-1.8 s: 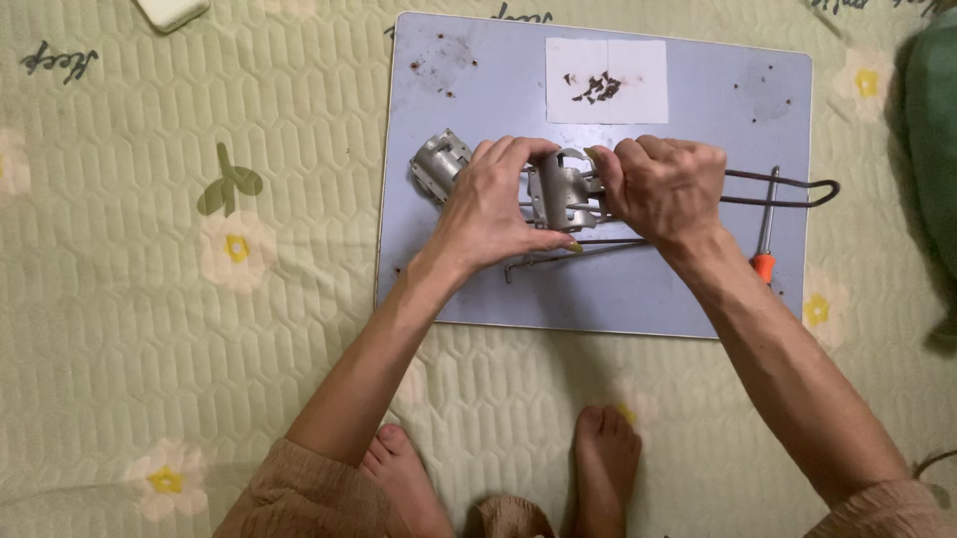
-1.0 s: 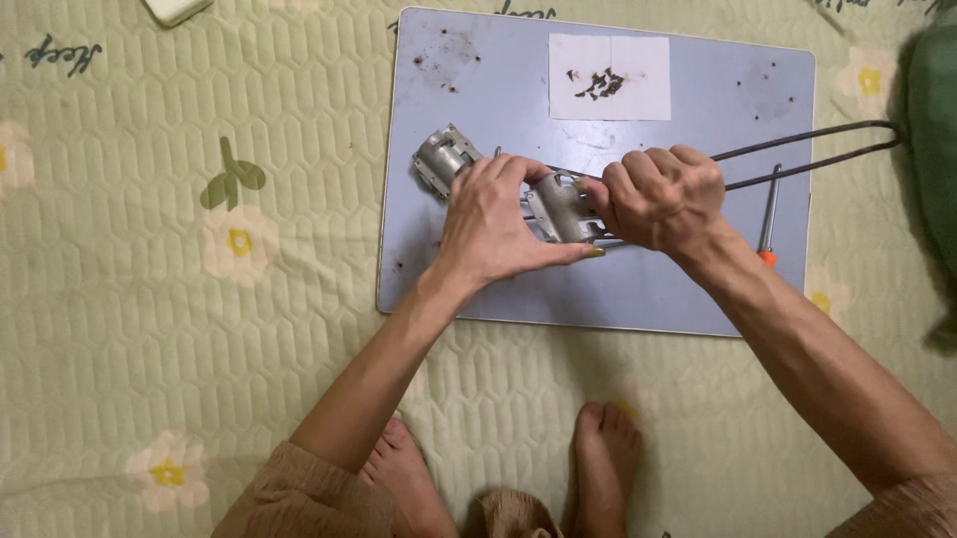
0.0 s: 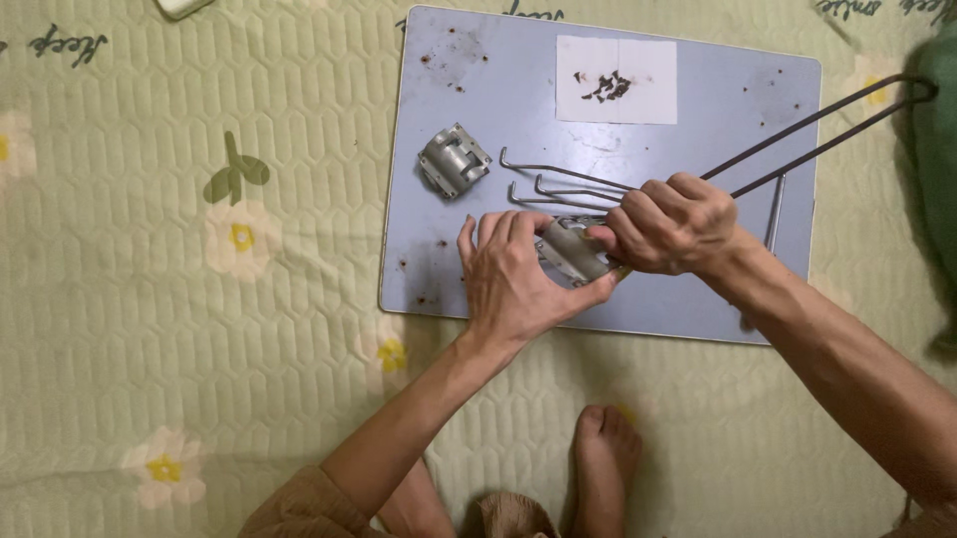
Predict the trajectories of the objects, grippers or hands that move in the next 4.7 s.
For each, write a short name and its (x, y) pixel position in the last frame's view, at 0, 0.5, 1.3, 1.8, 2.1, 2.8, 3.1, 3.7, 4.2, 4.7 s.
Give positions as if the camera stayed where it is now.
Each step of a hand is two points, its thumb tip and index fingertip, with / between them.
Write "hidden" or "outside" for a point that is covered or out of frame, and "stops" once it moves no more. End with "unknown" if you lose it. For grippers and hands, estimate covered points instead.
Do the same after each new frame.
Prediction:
silver metal hinge bracket: (576, 250) (576, 189) (568, 220) (565, 231) (570, 245) (562, 226) (554, 225) (568, 232) (563, 230) (568, 237)
dark metal hairpin leg: (740, 176) (726, 151) (744, 161) (743, 170) (742, 181) (720, 182) (718, 190) (716, 204) (713, 202) (728, 196)
left hand: (611, 280)/(546, 231) (585, 240)/(554, 156) (598, 261)/(543, 197) (578, 281)/(548, 200) (594, 290)/(548, 222) (568, 274)/(545, 184) (551, 271)/(538, 185) (565, 278)/(549, 191) (562, 282)/(547, 188) (573, 285)/(564, 196)
right hand: (589, 214)/(650, 232) (616, 137)/(645, 173) (601, 181)/(647, 208) (610, 186)/(648, 214) (602, 211)/(648, 231) (617, 187)/(635, 208) (597, 206)/(621, 203) (604, 196)/(641, 222) (617, 199)/(635, 207) (610, 184)/(646, 216)

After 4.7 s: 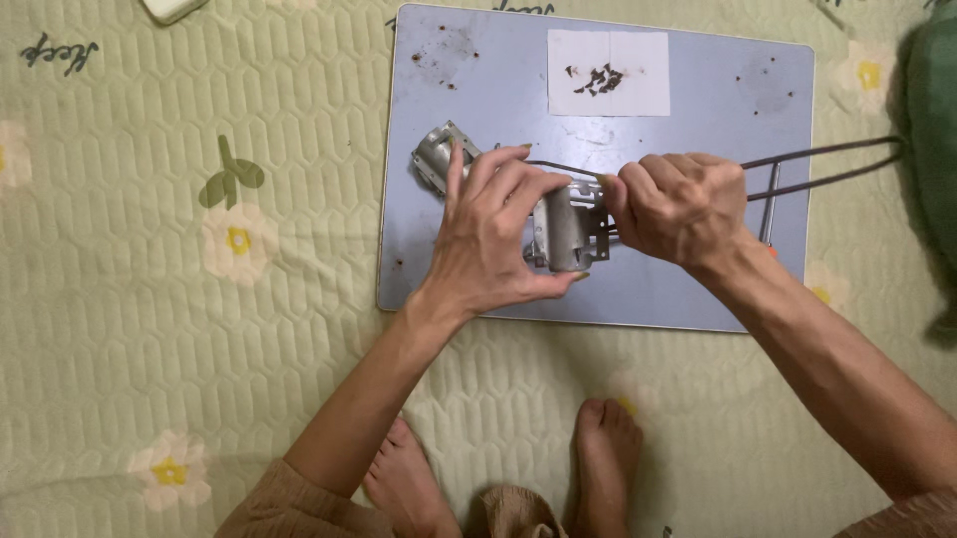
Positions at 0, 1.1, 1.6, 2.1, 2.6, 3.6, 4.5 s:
silver metal hinge bracket: (567, 227) (521, 227) (526, 227) (487, 176) (512, 127) (538, 115) (568, 107)
dark metal hairpin leg: (733, 184) (704, 209) (697, 208) (688, 197) (631, 220) (626, 221) (655, 225)
silver metal hinge bracket: (443, 157) (443, 157) (443, 157) (443, 157) (443, 157) (443, 157) (490, 143)
left hand: (571, 276)/(563, 185) (513, 262)/(526, 187) (519, 276)/(531, 183) (493, 213)/(466, 134) (524, 169)/(491, 88) (540, 144)/(510, 77) (480, 196)/(438, 135)
right hand: (610, 172)/(647, 205) (578, 168)/(608, 209) (595, 149)/(619, 197) (617, 173)/(629, 171) (554, 245)/(574, 193) (576, 242)/(596, 194) (655, 287)/(675, 260)

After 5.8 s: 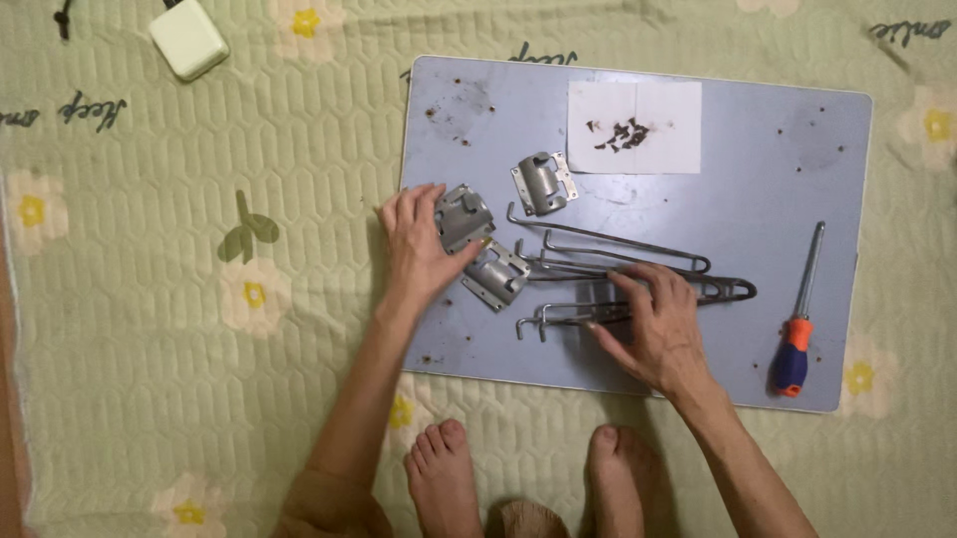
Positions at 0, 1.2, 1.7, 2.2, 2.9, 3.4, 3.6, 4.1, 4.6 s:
dark metal hairpin leg: (643, 293) (664, 287) (655, 263) (648, 297) (725, 282) (717, 291) (717, 295) (709, 289) (699, 307)
silver metal hinge bracket: (464, 218) (486, 254) (537, 241) (555, 269) (538, 285) (536, 285) stops
left hand: (478, 243)/(440, 187) (490, 293)/(480, 214) (541, 277)/(536, 207) (558, 316)/(533, 224) (541, 328)/(531, 209) (531, 331)/(529, 217) (530, 329)/(527, 219) (539, 336)/(535, 237) (524, 334)/(523, 230)
right hand: (598, 325)/(616, 273) (661, 279)/(648, 235) (657, 265)/(621, 204) (680, 228)/(610, 230) (623, 255)/(658, 267) (605, 284)/(647, 298) (603, 286)/(644, 297) (600, 286)/(638, 295) (595, 293)/(634, 308)

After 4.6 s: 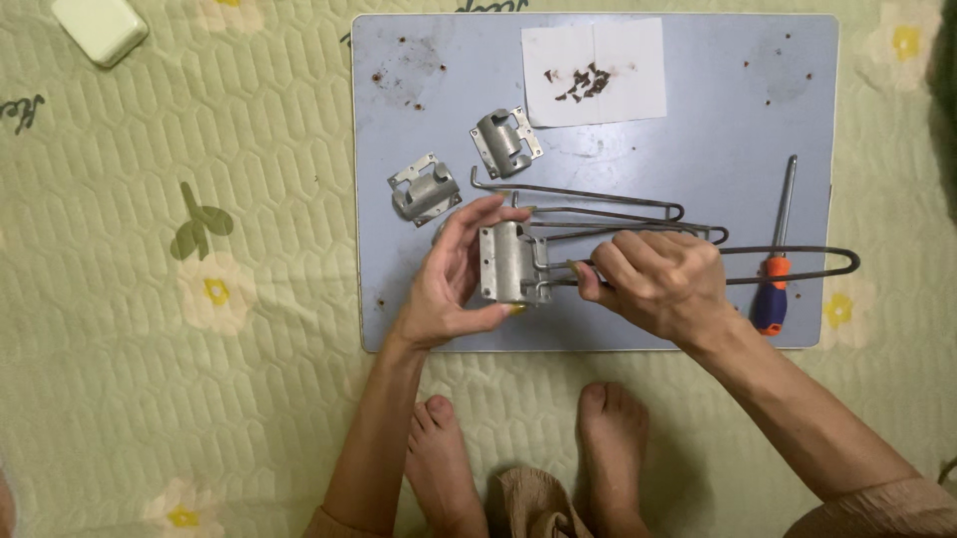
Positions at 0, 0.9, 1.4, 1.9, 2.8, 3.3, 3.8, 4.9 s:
dark metal hairpin leg: (695, 266) (686, 269) (676, 265) (656, 276) (656, 290) (643, 298) (611, 301) (660, 288)
silver metal hinge bracket: (513, 265) (530, 270) (538, 274) (475, 261) (484, 279) (462, 271) (473, 253) (507, 257)
left hand: (509, 315)/(499, 197) (543, 320)/(521, 222) (556, 326)/(534, 222) (457, 288)/(490, 208) (495, 323)/(502, 229) (424, 287)/(493, 229) (430, 258)/(499, 211) (493, 282)/(513, 212)
right hand: (583, 258)/(626, 272) (566, 258)/(602, 273) (584, 261)/(617, 273) (554, 249)/(591, 268) (559, 265)/(591, 283) (551, 284)/(580, 295) (618, 307)/(559, 267) (583, 237)/(601, 246)

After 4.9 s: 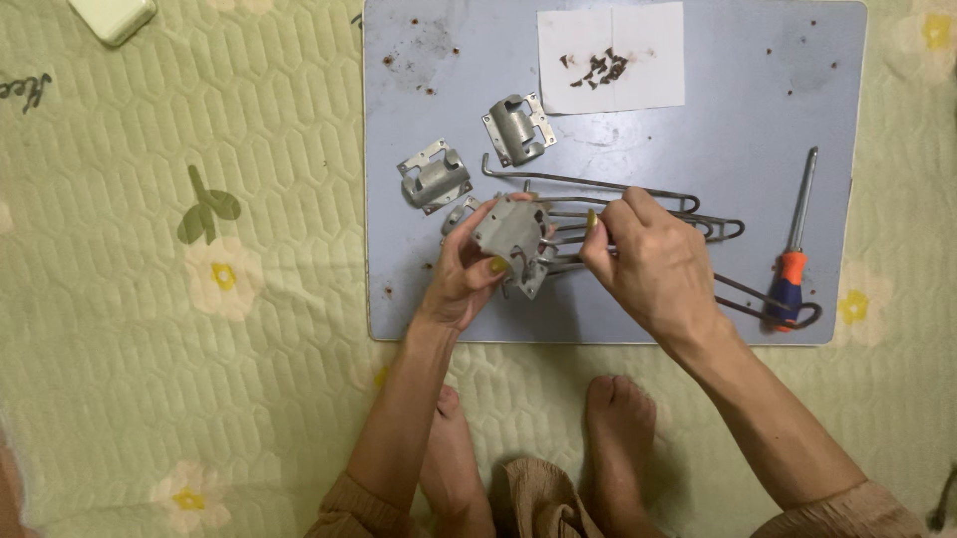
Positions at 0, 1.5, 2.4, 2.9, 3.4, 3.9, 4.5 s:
dark metal hairpin leg: (673, 276) (682, 297) (658, 298) (630, 288) (658, 276) (667, 257) (673, 257)
silver metal hinge bracket: (516, 242) (525, 254) (561, 259) (571, 267) (562, 254) (564, 227) (564, 228)
left hand: (502, 267)/(523, 196) (524, 242)/(531, 230) (526, 251)/(538, 235) (537, 263)/(557, 244) (530, 251)/(546, 229) (531, 221)/(543, 187) (533, 221)/(541, 181)
right hand: (595, 223)/(612, 232) (571, 240)/(597, 251) (582, 227)/(569, 281) (569, 321)/(568, 254) (593, 291)/(602, 250) (602, 246)/(611, 231) (599, 242)/(614, 225)

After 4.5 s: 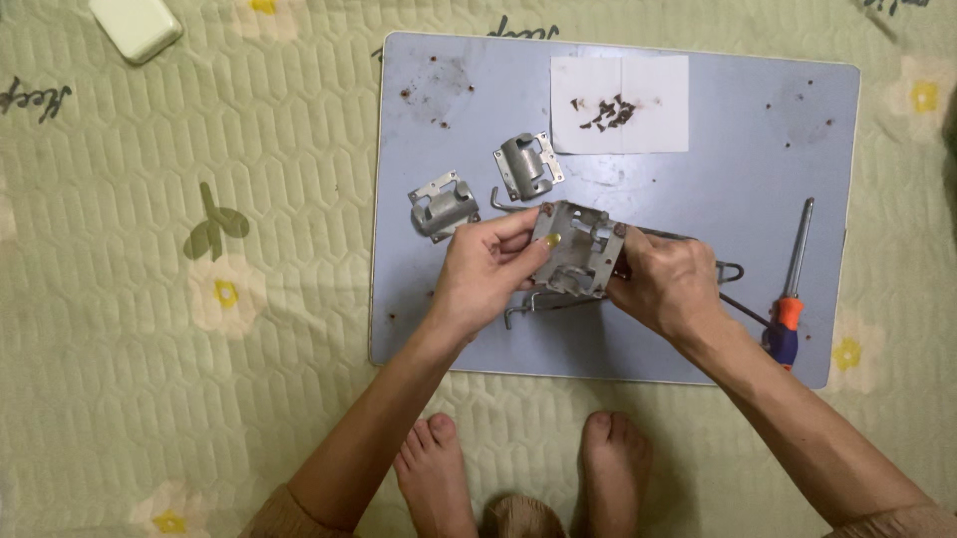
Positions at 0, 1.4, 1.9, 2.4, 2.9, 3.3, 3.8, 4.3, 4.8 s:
dark metal hairpin leg: (680, 284) (688, 307) (691, 310) (693, 311) (692, 310) (691, 311) (692, 315) (686, 318) (665, 328)
silver metal hinge bracket: (577, 251) (569, 258) (569, 261) (570, 266) (573, 268) (573, 269) (572, 271) (568, 271) (584, 258)
left hand: (550, 243)/(558, 205) (544, 252)/(551, 219) (545, 255)/(554, 225) (541, 257)/(554, 225) (542, 258)/(551, 226) (543, 260)/(558, 232) (545, 260)/(558, 230) (543, 259)/(558, 233) (542, 270)/(566, 237)
right hand: (608, 267)/(624, 251) (596, 287)/(624, 284) (596, 297)/(619, 278) (598, 301)/(617, 280) (597, 298)/(624, 276) (600, 299)/(615, 272) (604, 303)/(625, 278) (597, 311)/(615, 279) (627, 303)/(593, 301)

